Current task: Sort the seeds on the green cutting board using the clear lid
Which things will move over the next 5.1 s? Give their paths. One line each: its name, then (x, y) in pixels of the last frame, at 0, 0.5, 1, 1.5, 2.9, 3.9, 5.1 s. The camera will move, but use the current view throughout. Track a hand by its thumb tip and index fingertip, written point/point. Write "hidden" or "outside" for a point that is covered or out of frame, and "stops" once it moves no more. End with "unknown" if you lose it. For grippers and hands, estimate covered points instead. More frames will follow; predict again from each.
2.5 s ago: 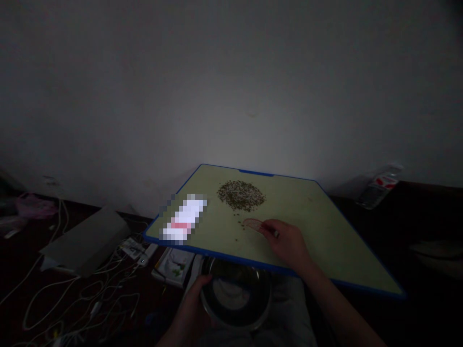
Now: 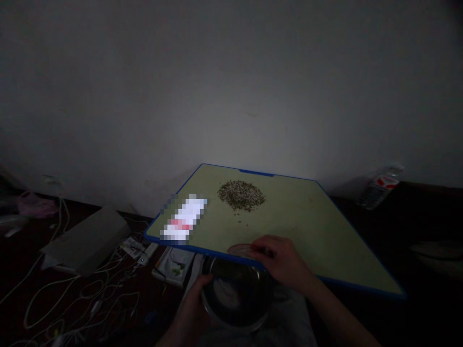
clear plastic lid: (242, 251) (246, 208) (238, 228) (246, 202) (236, 207) (235, 210) (242, 206)
right hand: (252, 252)/(251, 253) (251, 210)/(251, 211) (246, 230)/(246, 230) (249, 204)/(250, 203) (241, 209)/(242, 208) (240, 213)/(240, 211) (248, 210)/(248, 207)

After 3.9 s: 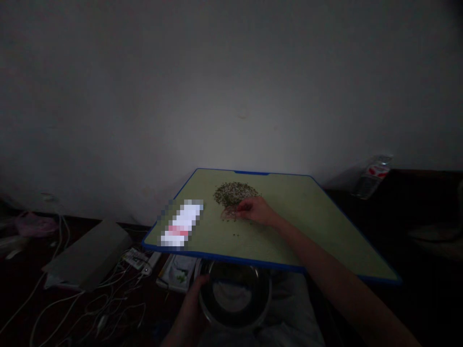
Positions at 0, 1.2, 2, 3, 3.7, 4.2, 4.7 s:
clear plastic lid: (231, 212) (238, 207) (269, 255) (242, 224) (232, 254) (236, 216) (227, 228)
steel bowl: (235, 294) (235, 294) (256, 297) (231, 285) (225, 285) stops
left hand: (214, 275)/(222, 277) (213, 275)/(222, 277) (229, 277)/(241, 280) (209, 271)/(218, 268) (206, 269)/(214, 271) stops
right hand: (237, 215)/(237, 213) (244, 210)/(243, 208) (284, 264)/(277, 260) (250, 227)/(248, 227) (244, 257)/(239, 257) (243, 218)/(242, 218) (236, 230)/(233, 230)

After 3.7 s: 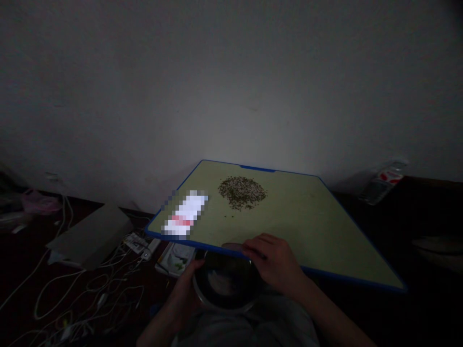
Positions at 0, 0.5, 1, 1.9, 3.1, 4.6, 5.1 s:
clear plastic lid: (235, 248) (241, 210) (231, 222) (220, 232) (248, 209) (246, 188) (235, 200)
steel bowl: (226, 277) (227, 277) (225, 276) (220, 276) hidden hidden (237, 286)
left hand: (208, 260)/(215, 263) (206, 260)/(214, 261) (204, 259)/(212, 261) (198, 261)/(204, 262) unknown
right hand: (247, 251)/(242, 251) (247, 213)/(246, 213) (240, 225)/(237, 224) (229, 235)/(226, 235) (256, 212)/(255, 212) (246, 191)/(247, 191) (239, 203)/(239, 200)

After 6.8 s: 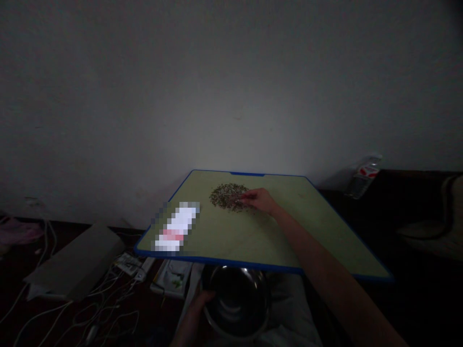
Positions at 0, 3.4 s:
clear plastic lid: (236, 200) (253, 228)
right hand: (241, 202)/(240, 200) (262, 233)/(258, 231)

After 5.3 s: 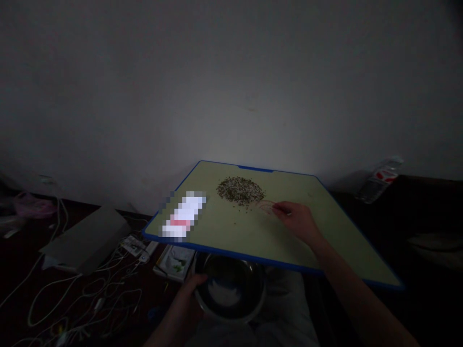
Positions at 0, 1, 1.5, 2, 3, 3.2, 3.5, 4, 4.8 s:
clear plastic lid: (267, 207) (251, 209) (246, 207) (241, 203) (270, 229) (258, 229) (260, 220) (248, 232) (242, 245)
left hand: (210, 275)/(214, 273) (209, 274)/(212, 275) (209, 272)/(212, 272) (208, 272)/(212, 273) (212, 273)/(215, 264) (212, 273)/(217, 267) (211, 272)/(216, 263) (209, 272)/(216, 267) (210, 273)/(216, 273)
right hand: (274, 209)/(271, 209) (259, 212)/(255, 213) (254, 209)/(251, 214) (247, 206)/(245, 207) (279, 234)/(276, 231) (267, 234)/(263, 230) (268, 224)/(265, 224) (258, 236)/(252, 235) (253, 246)/(246, 244)

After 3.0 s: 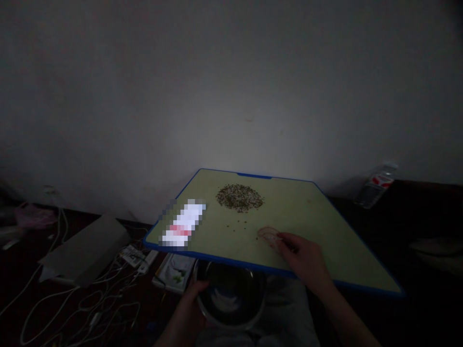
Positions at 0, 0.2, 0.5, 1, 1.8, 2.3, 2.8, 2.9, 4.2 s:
clear plastic lid: (270, 236) (258, 236) (260, 227) (247, 240) (242, 252) (251, 214) (237, 226) (236, 226) (232, 234)
steel bowl: (231, 293) (231, 293) (230, 293) (231, 293) (231, 294) (226, 288) (223, 285) (223, 286) hidden
left hand: (212, 282)/(215, 273) (212, 281)/(217, 276) (211, 280)/(216, 271) (209, 281)/(216, 275) (210, 282)/(216, 282) (205, 275)/(211, 271) stops
right hand: (278, 241)/(275, 238) (266, 241)/(263, 237) (268, 231)/(265, 231) (257, 243)/(252, 242) (253, 253)/(246, 251) (259, 216)/(256, 216) (244, 225)/(242, 223) (244, 227)/(241, 225) (240, 237)/(237, 236)

